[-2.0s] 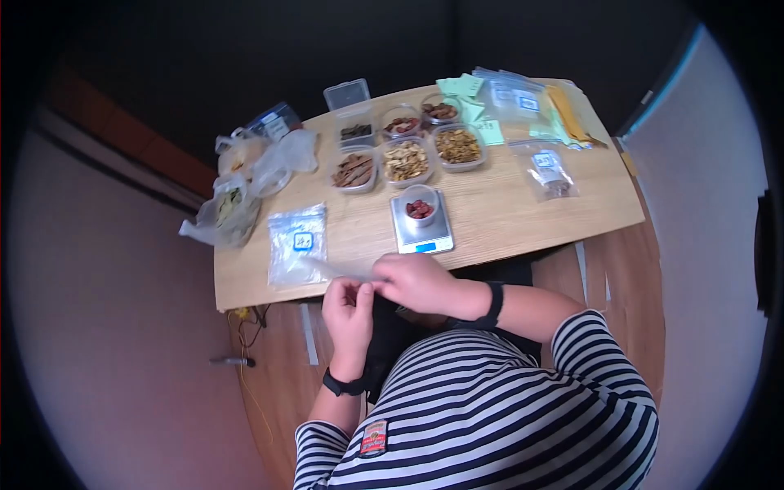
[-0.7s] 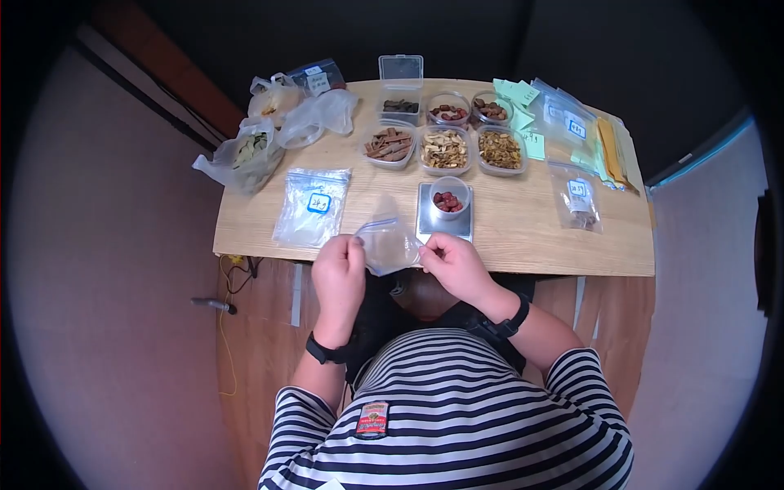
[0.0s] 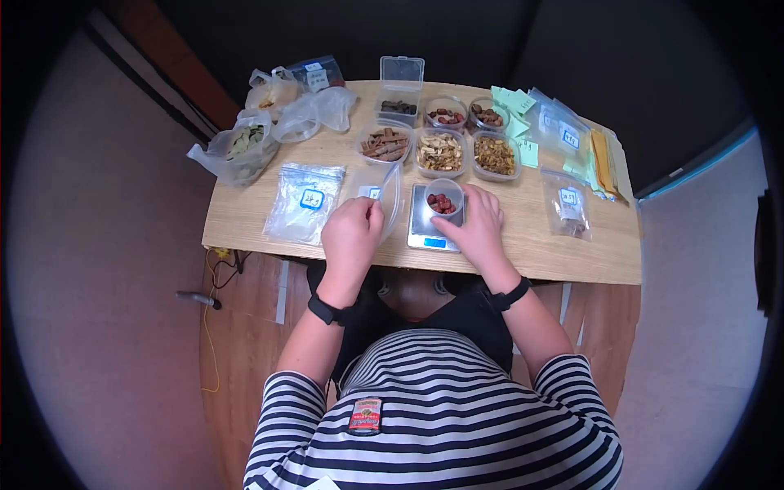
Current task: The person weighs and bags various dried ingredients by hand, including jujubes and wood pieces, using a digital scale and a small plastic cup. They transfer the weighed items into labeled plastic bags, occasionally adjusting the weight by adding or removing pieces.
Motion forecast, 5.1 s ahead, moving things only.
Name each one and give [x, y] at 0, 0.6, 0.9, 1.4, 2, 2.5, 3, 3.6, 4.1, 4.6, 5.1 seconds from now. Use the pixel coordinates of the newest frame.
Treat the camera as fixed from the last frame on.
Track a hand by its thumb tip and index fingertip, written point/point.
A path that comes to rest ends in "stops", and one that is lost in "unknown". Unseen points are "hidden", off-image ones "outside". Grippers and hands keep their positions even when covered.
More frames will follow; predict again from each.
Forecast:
clear labeled zip bag: [377, 198] [396, 195] [409, 199] [421, 204] [411, 208] [393, 202] [384, 204] [414, 201] [402, 202] stops
small clear plastic cup: [443, 201] [437, 202] [436, 208] [437, 205] [418, 200] [444, 196] [444, 200] [419, 193] [399, 193] [406, 196] [421, 199]
portion of red dried jujubes: [441, 203] [438, 205] [439, 208] [440, 213] hidden hidden [382, 212] hidden hidden hidden hidden
left hand: [377, 204]/[372, 206] [400, 202]/[394, 203] [405, 201]/[399, 199] [415, 201]/[412, 198] [405, 194]/[409, 184] [380, 195]/[390, 198] [369, 199]/[376, 204] [406, 195]/[406, 199] [393, 192]/[400, 190] [388, 191]/[395, 187] [391, 197]/[390, 194]
right hand: [437, 221]/[465, 188] [431, 224]/[450, 182] [437, 226]/[448, 185] [442, 226]/[440, 182] [436, 216]/[417, 178] [449, 220]/[454, 174] [445, 223]/[458, 181] [444, 207]/[416, 176] [424, 209]/[400, 166] [420, 216]/[409, 167] [431, 218]/[436, 173]

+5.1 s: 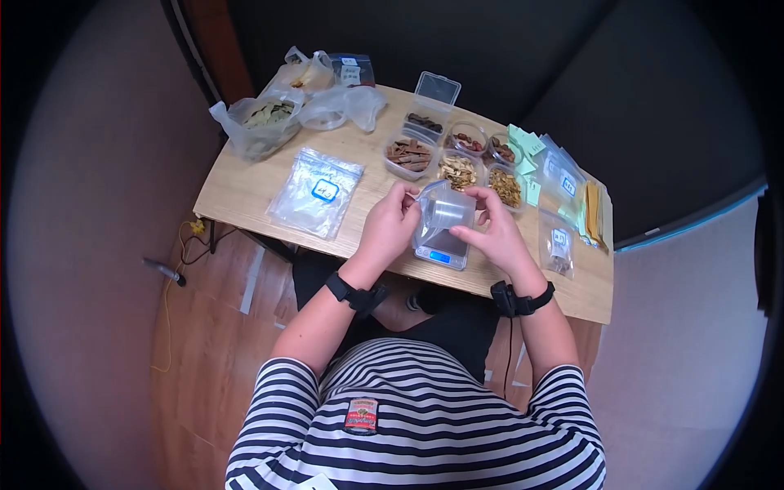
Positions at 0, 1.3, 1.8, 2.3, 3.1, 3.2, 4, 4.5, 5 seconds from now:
clear labeled zip bag: [425, 217] [407, 235] [403, 224] [401, 211] [403, 207] [404, 206] [409, 228] [407, 285] [436, 301]
small clear plastic cup: [451, 212] [419, 211] [429, 201] [464, 214] [453, 219] stops
left hand: [418, 205]/[415, 202] [425, 209]/[436, 203] [408, 207]/[405, 212] [397, 211]/[389, 206] [397, 202]/[397, 194] [397, 202]/[398, 194] [390, 216]/[388, 204] [370, 271]/[368, 268] [413, 296]/[408, 292]
right hand: [455, 232]/[466, 192] [423, 226]/[427, 188] [434, 221]/[443, 182] [460, 227]/[473, 190] [450, 240]/[464, 205] [448, 239]/[464, 206] [405, 245]/[405, 225] [425, 290]/[420, 283] [454, 313]/[450, 308]

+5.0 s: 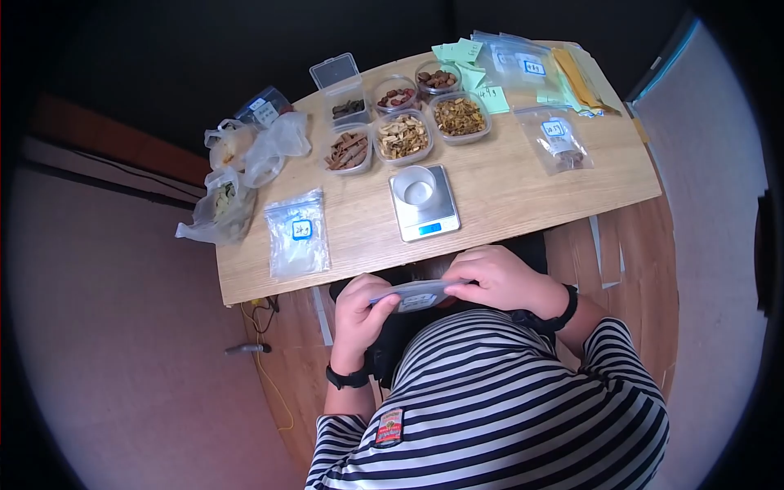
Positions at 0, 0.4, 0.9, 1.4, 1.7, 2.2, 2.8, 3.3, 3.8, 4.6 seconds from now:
clear labeled zip bag: [415, 295] [421, 294] [421, 270] [432, 262] [510, 183] [554, 137] [558, 143] stops
portion of red dried jujubes: hidden hidden hidden hidden [527, 227] [568, 164] [570, 169] stops
clear zip bag with blue-edged label: [296, 235] [296, 235] [296, 235] [296, 235] [296, 235] [296, 235] [296, 235] [296, 235] [299, 233] [390, 256]
left hand: [399, 296]/[394, 293] [419, 294]/[415, 290] [387, 275]/[389, 279] [394, 262]/[403, 260] [370, 234]/[383, 231] [372, 220]/[378, 227] [381, 221]/[380, 226] [293, 239]/[271, 240] [282, 247]/[278, 250] [363, 260]/[350, 259]
right hand: [450, 293]/[447, 286] [435, 296]/[439, 289] [467, 262]/[463, 255] [466, 258]/[454, 249] [549, 172]/[540, 181] [578, 128]/[578, 134] [536, 158]/[541, 141] [484, 198]/[491, 205] [484, 199]/[491, 204] [432, 250]/[431, 252]

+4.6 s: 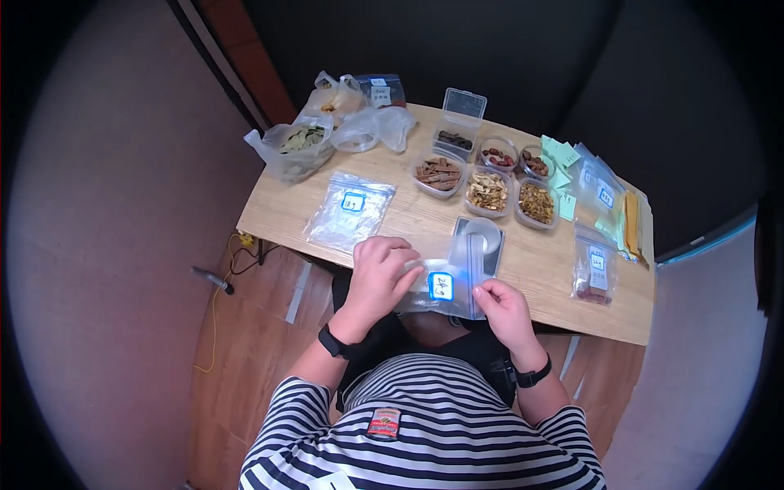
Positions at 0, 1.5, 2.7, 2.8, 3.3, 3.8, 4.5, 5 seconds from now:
clear zip bag with blue-edged label: [435, 279] [361, 219] [353, 218] stops
left hand: [419, 269]/[412, 262] [337, 228]/[340, 238] [468, 257]/[460, 211] [473, 259]/[465, 210] [482, 263]/[484, 214] [480, 256]/[484, 213] [478, 258]/[481, 215] [475, 261]/[479, 218]
right hand: [473, 293]/[470, 295] [466, 280]/[460, 279] [506, 273]/[506, 275] [506, 273]/[506, 275] [542, 210]/[542, 214] [523, 167]/[533, 165] stops

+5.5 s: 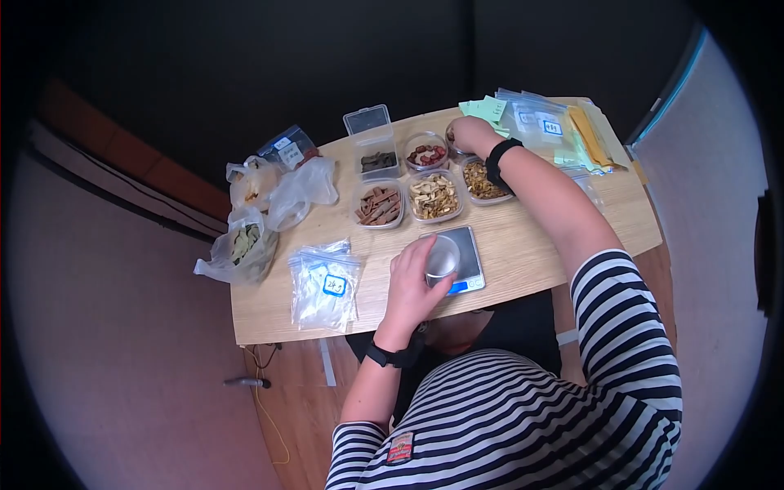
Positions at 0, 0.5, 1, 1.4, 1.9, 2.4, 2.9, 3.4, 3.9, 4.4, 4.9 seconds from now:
small clear plastic cup: [440, 257] [438, 258] [440, 256] [431, 230] [438, 228] [439, 236] [448, 246] stops
handful of round brown dried pods: hidden hidden [458, 121] [440, 163] [433, 221] [437, 238] [446, 248] stops
left hand: [451, 276]/[434, 236] [449, 278]/[431, 236] [451, 276]/[432, 235] [443, 248]/[410, 204] [452, 251]/[413, 203] [454, 253]/[410, 207] [459, 264]/[425, 215] [398, 264]/[396, 276] stops
right hand: [458, 143]/[458, 141] [460, 139]/[453, 138] [463, 128]/[461, 126] [450, 174]/[444, 170] [447, 225]/[447, 218] [434, 237]/[428, 229] [466, 225]/[465, 227] [494, 244]/[496, 248] [490, 250]/[494, 252] [489, 249]/[491, 251] [414, 206]/[412, 194]

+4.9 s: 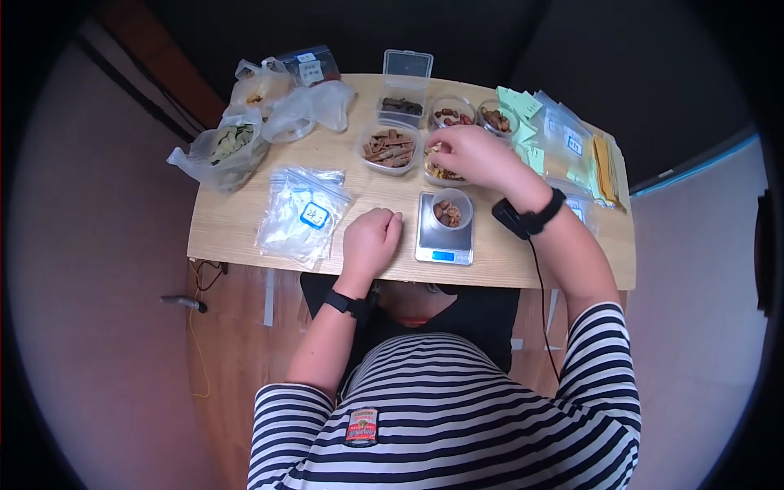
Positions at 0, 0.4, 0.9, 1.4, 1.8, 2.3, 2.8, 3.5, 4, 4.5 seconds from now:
brown cinnamon bark pieces: hidden hidden hidden hidden hidden hidden [379, 147] [393, 133] [456, 182] [462, 200]
right hand: [436, 158]/[435, 147] [400, 161]/[404, 145] [401, 155]/[395, 144] [401, 145]/[395, 140] [398, 129]/[397, 123] [393, 159]/[386, 147] [392, 157]/[385, 148] [395, 148]/[391, 128] [448, 202]/[446, 184] [459, 220]/[457, 198]

